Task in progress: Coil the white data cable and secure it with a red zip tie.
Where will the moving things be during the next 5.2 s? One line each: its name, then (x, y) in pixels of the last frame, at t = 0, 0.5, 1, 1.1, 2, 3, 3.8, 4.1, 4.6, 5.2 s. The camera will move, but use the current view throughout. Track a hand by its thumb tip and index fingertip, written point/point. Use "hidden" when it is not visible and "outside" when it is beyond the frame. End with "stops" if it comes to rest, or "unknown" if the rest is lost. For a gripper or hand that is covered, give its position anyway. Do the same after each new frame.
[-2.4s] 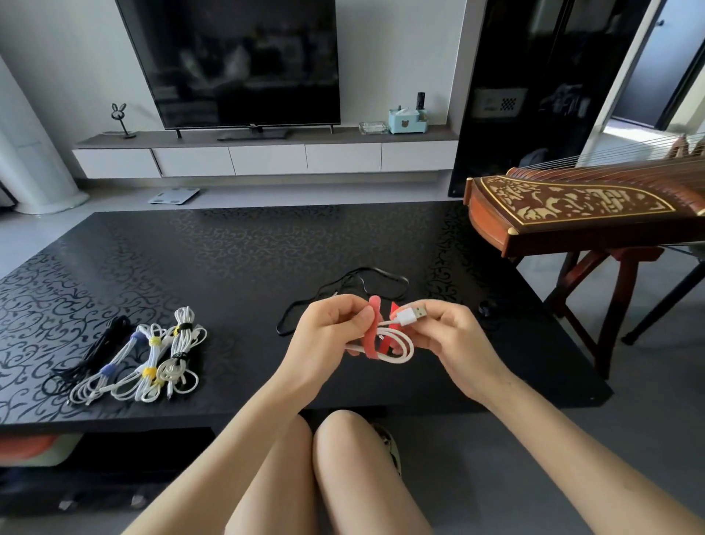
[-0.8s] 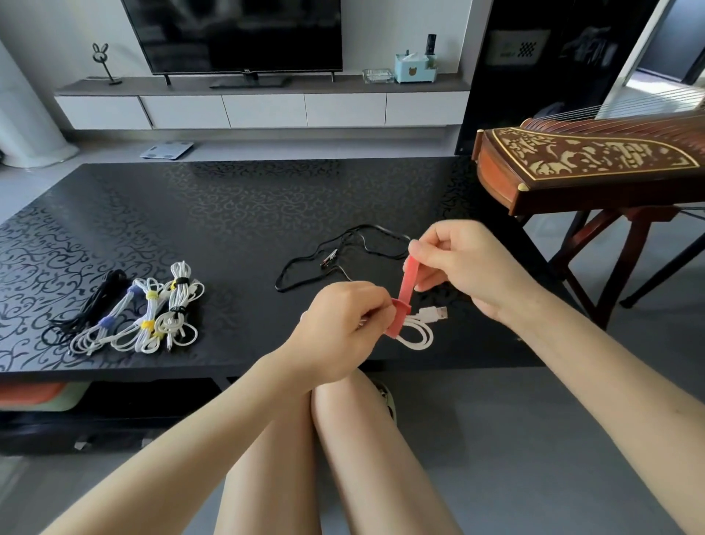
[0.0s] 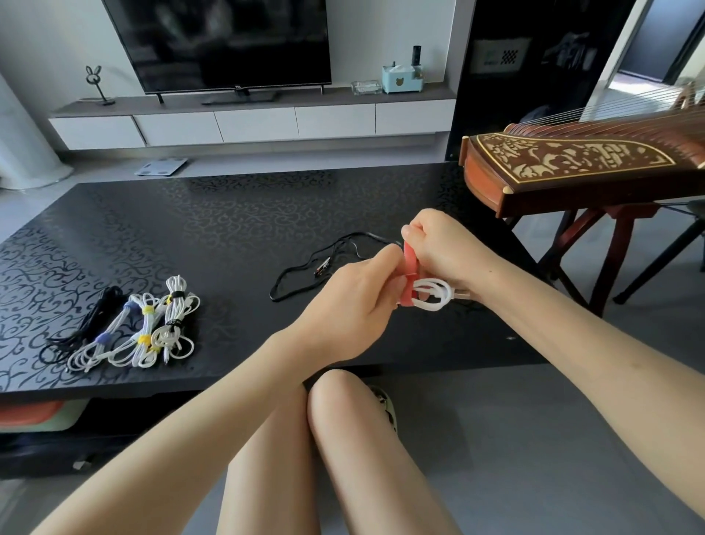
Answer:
white data cable: (424, 295) (381, 302) (364, 287) (368, 293) (368, 315) (358, 314) (349, 309) (338, 312) (336, 303) (343, 282)
red cable tie: (409, 276) (399, 276) (379, 303) (383, 303) (382, 311) (368, 301) (362, 281) (355, 285) (343, 281) (361, 263)
left hand: (396, 275)/(396, 282) (384, 275)/(389, 289) (363, 270)/(366, 282) (368, 282)/(369, 296) (378, 300)/(376, 316) (358, 302)/(360, 311) (373, 299)/(362, 304) (361, 295)/(368, 298) (352, 289)/(344, 306) (324, 290)/(341, 305)
right hand: (405, 221)/(405, 246) (407, 278)/(401, 276) (399, 344)/(372, 345) (397, 329)/(373, 329) (441, 246)/(411, 241) (373, 314)/(370, 342) (406, 285)/(393, 256) (362, 281)/(351, 292) (354, 285)/(343, 310) (368, 259)/(365, 280)

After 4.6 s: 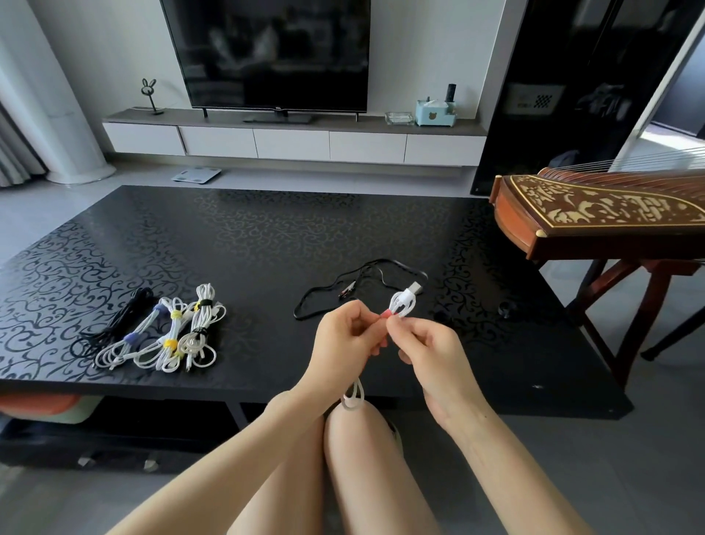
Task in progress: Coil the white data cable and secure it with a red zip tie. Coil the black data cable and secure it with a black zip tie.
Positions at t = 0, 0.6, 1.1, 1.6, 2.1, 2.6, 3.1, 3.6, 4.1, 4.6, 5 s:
white data cable: (378, 336) (382, 315) (277, 315) (208, 314) (222, 299) (178, 333) stops
red cable tie: (387, 315) (404, 298) (296, 302) (211, 308) (214, 309) stops
black data cable: (357, 283) (357, 283) (357, 283) (357, 283) (354, 280) (360, 279) (319, 244) (267, 135) (222, 170) (250, 191) (260, 192)
left hand: (385, 320)/(377, 336) (357, 318)/(373, 335) (278, 329)/(279, 344) (214, 328)/(204, 332) (236, 315)/(221, 313) (340, 275)/(352, 278) (313, 173)/(331, 193) (257, 72)/(297, 115) (173, 52)/(206, 70) (259, 151)/(288, 203) (282, 182)/(302, 205)
right hand: (389, 317)/(377, 341) (403, 291)/(397, 311) (303, 295)/(307, 324) (335, 311)/(341, 306) (372, 316)/(367, 321) (347, 305)/(341, 306) (324, 211)/(310, 227) (255, 88)/(252, 142) (318, 255)/(304, 263) (299, 151)/(290, 166) (294, 160)/(294, 173)

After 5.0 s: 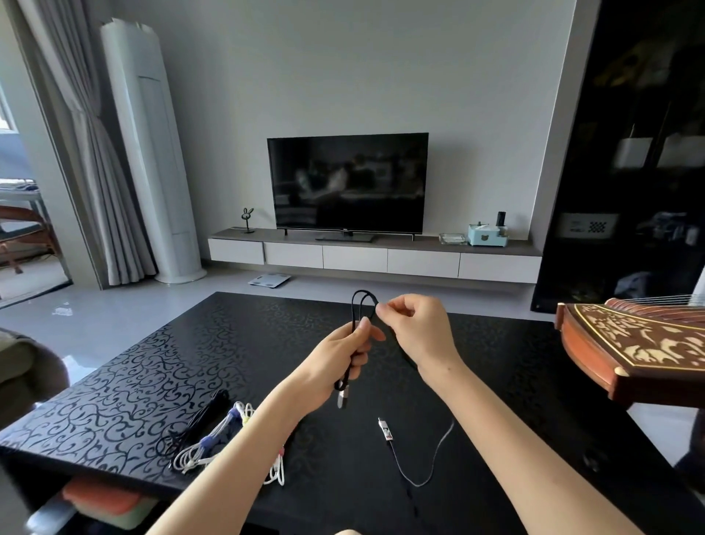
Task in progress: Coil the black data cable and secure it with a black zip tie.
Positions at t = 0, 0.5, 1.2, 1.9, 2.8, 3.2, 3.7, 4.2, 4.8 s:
black data cable: (355, 331) (357, 321) (370, 356) (388, 360) (321, 310) (383, 390) (386, 396) (395, 390) (449, 449)
left hand: (368, 319)/(382, 338) (366, 289)/(367, 314) (388, 321)/(395, 363) (400, 343)/(422, 353) (333, 269)/(328, 293) (420, 345)/(411, 394) (403, 376)/(416, 399) (413, 371)/(415, 401) (474, 428)/(478, 459)
right hand: (379, 302)/(379, 312) (387, 328)/(365, 344) (413, 312)/(421, 343) (401, 318)/(422, 347) (436, 412)/(422, 418) (422, 338)/(415, 349) (416, 345)/(423, 364) (420, 361)/(411, 363) (469, 414)/(468, 432)

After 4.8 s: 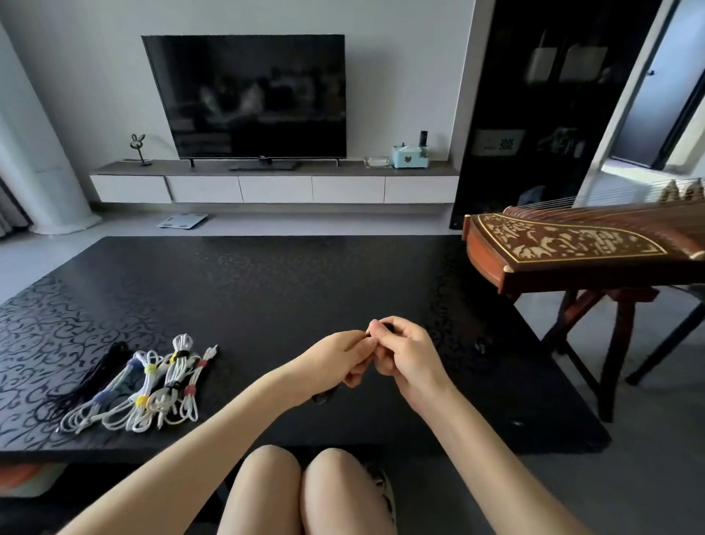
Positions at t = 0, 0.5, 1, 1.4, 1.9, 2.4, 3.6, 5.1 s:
black data cable: (350, 359) (339, 361) (353, 361) (346, 377) (328, 391) (320, 395) (351, 448) (338, 451)
black cable tie: (418, 360) (426, 357) (390, 345) (375, 371) (364, 388) (325, 374) (360, 413) (340, 427)
left hand: (373, 336)/(376, 363) (347, 345)/(351, 357) (384, 344)/(385, 359) (373, 389)/(345, 387) (357, 402)/(345, 396) (324, 352)/(332, 393) (356, 428)/(334, 446) (343, 414)/(329, 450)
right hand: (368, 324)/(367, 340) (432, 357)/(428, 345) (392, 345)/(382, 356) (392, 382)/(402, 393) (383, 370)/(378, 390) (335, 376)/(321, 372) (372, 392)/(361, 381) (347, 392)/(350, 412)

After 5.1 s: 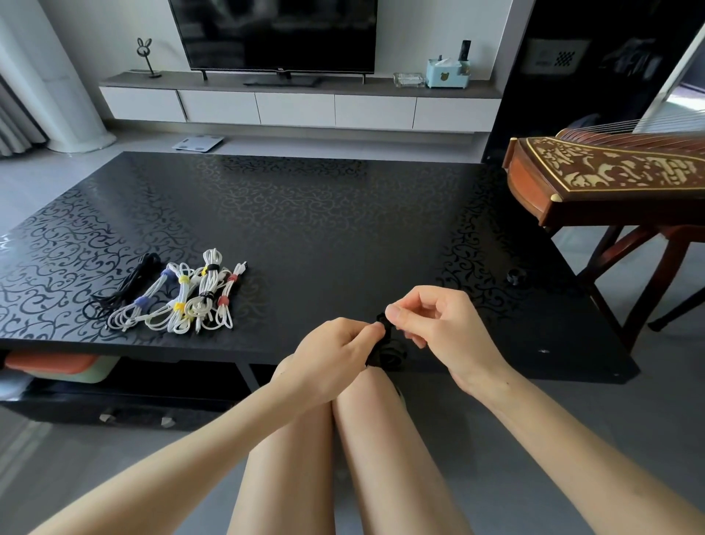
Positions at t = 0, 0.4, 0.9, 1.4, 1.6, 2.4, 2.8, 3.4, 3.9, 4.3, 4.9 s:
black data cable: (372, 357) (373, 358) (385, 359) (379, 331) (394, 325) (357, 309) (349, 311) (318, 297) (354, 316) (357, 305) (358, 304)
black cable tie: (382, 331) (384, 332) (377, 320) (389, 293) (388, 289) (371, 299) (368, 293) (363, 274) (383, 310) (390, 296) (391, 275)
left hand: (380, 323)/(362, 357) (379, 321)/(359, 363) (394, 364)/(373, 400) (400, 331)/(379, 316) (401, 318)/(379, 329) (354, 290)/(365, 304) (355, 281)/(355, 299) (334, 239)/(321, 260) (362, 293)/(351, 284) (381, 302)/(375, 292) (380, 280)/(353, 277)
right hand: (386, 302)/(389, 321) (375, 316)/(379, 325) (352, 269)/(369, 280) (380, 248)/(378, 264) (384, 263)/(381, 277) (383, 310)/(382, 304) (379, 314)/(366, 301) (374, 283)/(369, 298) (392, 319)/(387, 339) (392, 287)/(393, 290) (399, 274)/(380, 253)

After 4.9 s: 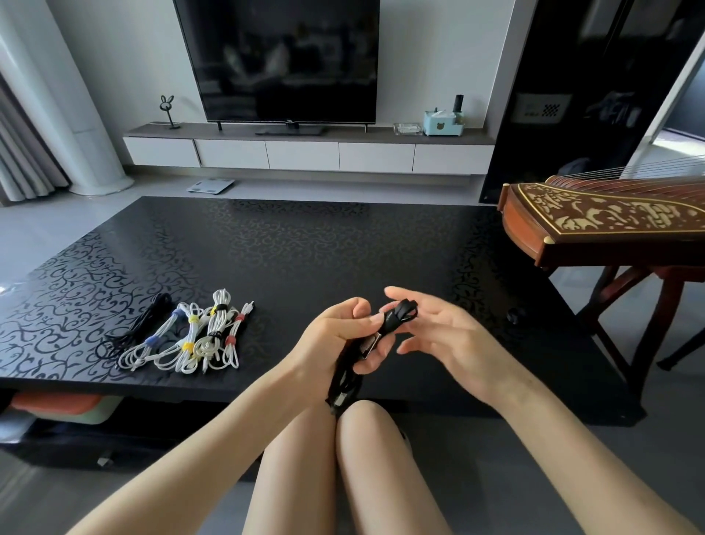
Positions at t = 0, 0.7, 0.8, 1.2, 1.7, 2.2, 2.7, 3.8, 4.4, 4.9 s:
black data cable: (361, 346) (372, 325) (374, 327) (406, 295) (432, 320) (399, 317) (408, 314) (361, 334) (361, 335) (367, 326)
black cable tie: (391, 319) (398, 320) (401, 326) (430, 322) (434, 355) (401, 344) hidden (350, 375) (346, 374) hidden
black cable tie: (514, 317) (514, 317) (514, 317) (514, 317) (514, 317) (515, 319) (439, 320) (415, 295) (367, 312) (383, 313)
left hand: (381, 323)/(356, 321) (373, 330)/(385, 331) (370, 332)/(387, 336) (372, 319)/(367, 318) (429, 272)/(447, 298) (420, 295)/(416, 295) (438, 316)/(427, 328) (365, 265)/(396, 315) (372, 302)/(377, 316) (377, 290)/(385, 316)
right hand: (399, 318)/(381, 298) (390, 305)/(387, 327) (392, 315)/(385, 318) (428, 324)/(427, 317) (435, 346)/(426, 345) (514, 323)/(519, 321) (439, 298)/(446, 321) (413, 307)/(449, 326) (386, 323)/(398, 337) (397, 344)/(396, 324)

